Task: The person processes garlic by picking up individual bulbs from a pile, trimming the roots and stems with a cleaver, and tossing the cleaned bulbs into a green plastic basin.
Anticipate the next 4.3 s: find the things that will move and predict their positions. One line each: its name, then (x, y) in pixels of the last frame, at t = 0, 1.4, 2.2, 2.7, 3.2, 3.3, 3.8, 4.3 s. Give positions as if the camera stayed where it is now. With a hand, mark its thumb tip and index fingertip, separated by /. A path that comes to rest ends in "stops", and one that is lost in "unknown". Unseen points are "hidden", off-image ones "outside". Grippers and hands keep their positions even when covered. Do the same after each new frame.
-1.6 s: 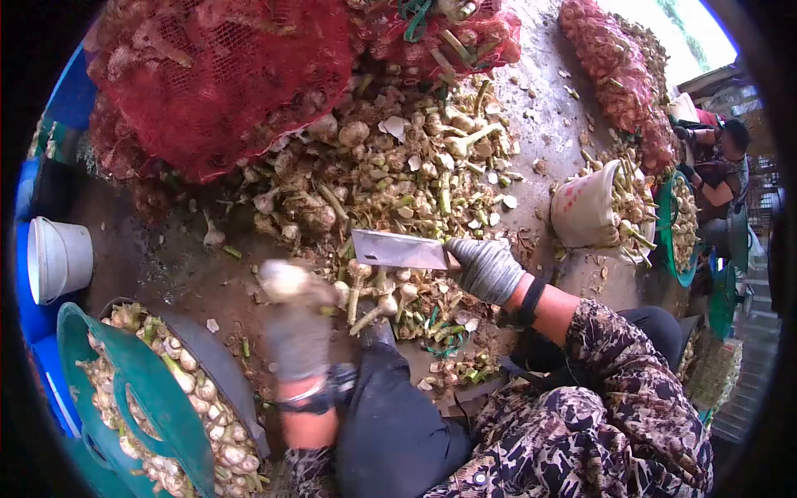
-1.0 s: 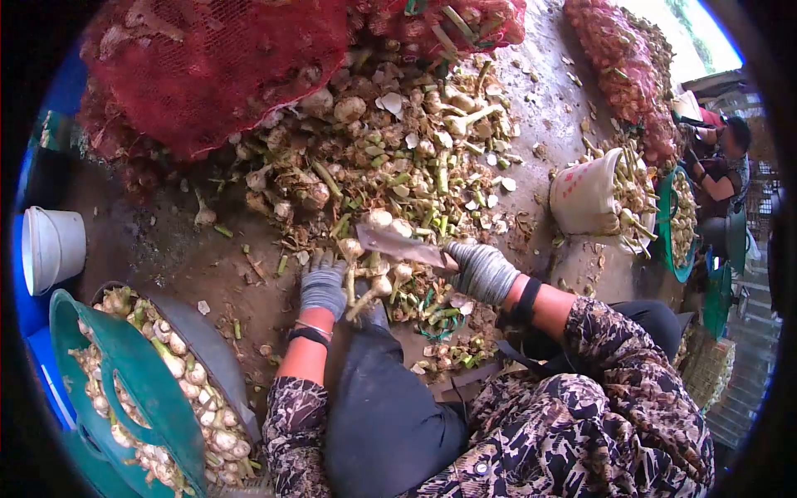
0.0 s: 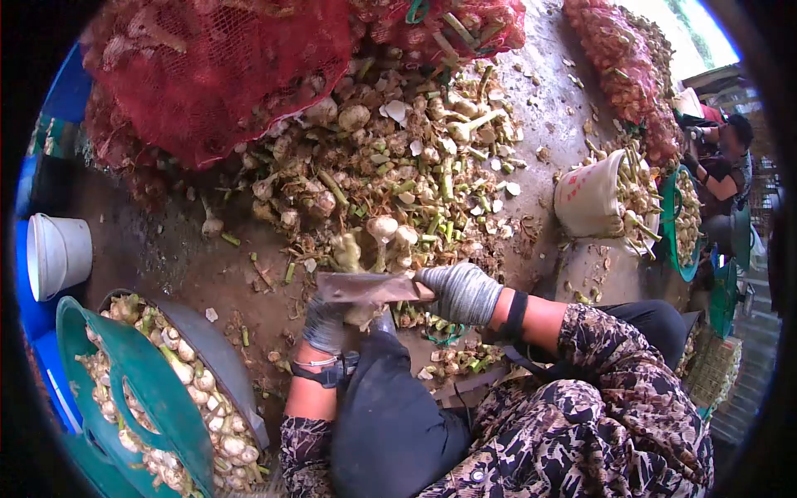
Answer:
steel cleaver: (371, 288) (367, 308) (442, 208) (395, 258) (421, 236) (423, 234) (389, 220) (372, 311)
garlic bulb: (347, 255) (364, 273) hidden hidden hidden hidden hidden hidden
garlic bulb: hidden (346, 252) (346, 252) (342, 254) (377, 305) (381, 306) (380, 269) (377, 270)
left hand: (351, 284)/(362, 270) (370, 301)/(367, 275) (128, 394)/(109, 311) (348, 252)/(348, 247) (382, 289)/(387, 274) (391, 291)/(395, 273) (392, 294)/(374, 249) (382, 303)/(380, 279)
right hand: (422, 301)/(422, 284) (436, 299)/(427, 286) (469, 239)/(473, 228) (440, 276)/(444, 262) (447, 261)/(453, 248) (434, 270)/(440, 247) (394, 264)/(403, 277) (443, 303)/(440, 290)

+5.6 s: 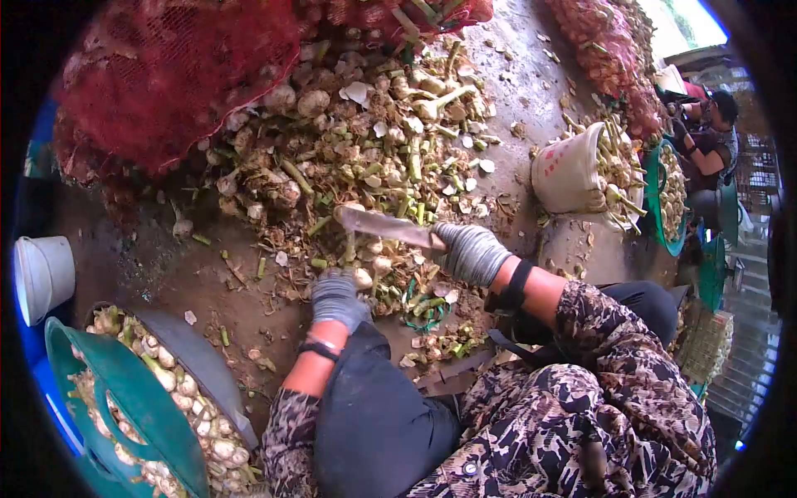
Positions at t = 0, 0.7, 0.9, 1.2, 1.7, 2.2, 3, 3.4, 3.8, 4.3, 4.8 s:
steel cleaver: (387, 228) (342, 305) (343, 308) (356, 293) (339, 222) (369, 237) (340, 242) (346, 305) (368, 295) (426, 189) (365, 234)
garlic bulb with long stem: (360, 279) (344, 269) (346, 272) (346, 276) (344, 267) (348, 274) (337, 267) (338, 269) (348, 274) hidden hidden
left hand: (364, 291)/(347, 266) (364, 290)/(344, 255) (364, 292)/(346, 261) (369, 300)/(343, 266) (355, 277)/(323, 230) (356, 278)/(358, 267) (352, 282)/(341, 244) (337, 285)/(347, 256) (362, 284)/(357, 266) (252, 236)/(239, 212) (344, 223)/(352, 210)
right hand: (430, 246)/(437, 237) (408, 291)/(400, 276) (409, 290)/(398, 277) (408, 264)/(402, 255) (349, 281)/(347, 248) (408, 262)/(417, 241) (389, 272)/(386, 252) (424, 280)/(409, 269) (422, 266)/(410, 255) (452, 218)/(460, 209) (420, 241)/(422, 231)

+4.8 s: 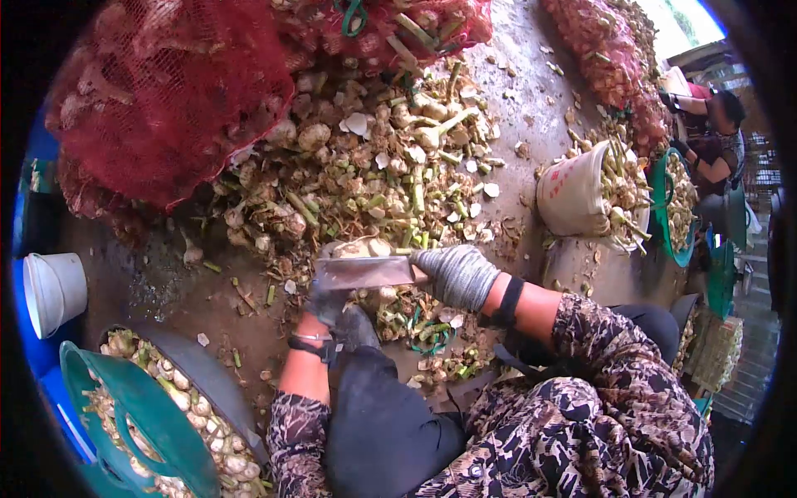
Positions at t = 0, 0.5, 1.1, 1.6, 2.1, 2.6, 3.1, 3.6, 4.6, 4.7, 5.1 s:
steel cleaver: (367, 271) (355, 326) (429, 256) (323, 317) (413, 231) (410, 236) (366, 287) (377, 307) (369, 269) (398, 233) (400, 241)
large garlic bulb: (352, 253) (350, 293) (333, 311) (334, 302) (123, 450) hidden hidden hidden hidden hidden hidden
garlic bulb: (380, 248) (380, 248) (380, 248) (380, 248) (380, 248) (379, 247) (361, 259) (363, 289) (314, 314) (218, 379) hidden
left hand: (348, 257)/(356, 243) (362, 311)/(349, 278) (370, 320)/(326, 277) (357, 299)/(356, 284) (135, 429)/(113, 375) (388, 257)/(370, 239) (372, 277)/(362, 250) (382, 306)/(368, 283) (315, 321)/(307, 298) (212, 393)/(196, 341) (388, 310)/(384, 279)
right hand: (421, 278)/(423, 268) (418, 304)/(409, 293) (416, 265)/(422, 258) (379, 334)/(368, 295) (445, 262)/(449, 254) (443, 268)/(448, 257) (424, 285)/(426, 277) (434, 279)/(428, 273) (410, 288)/(419, 272) (428, 269)/(438, 257) (428, 275)/(438, 261)

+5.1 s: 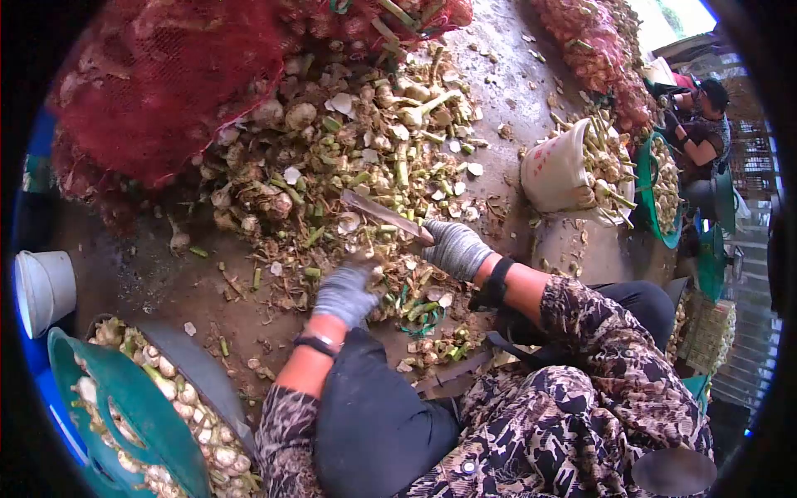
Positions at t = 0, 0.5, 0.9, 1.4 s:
steel cleaver: (385, 214) (421, 194) (467, 186) (476, 208)
small garlic bulb with stem: (371, 268) (381, 243) (390, 222) (678, 162)
left hand: (375, 285)/(369, 254) (379, 268)/(378, 244) (401, 229)/(399, 206) (637, 139)/(622, 104)
right hand: (414, 247)/(423, 234) (457, 234)/(460, 221) (485, 225)/(485, 219) (489, 232)/(488, 224)

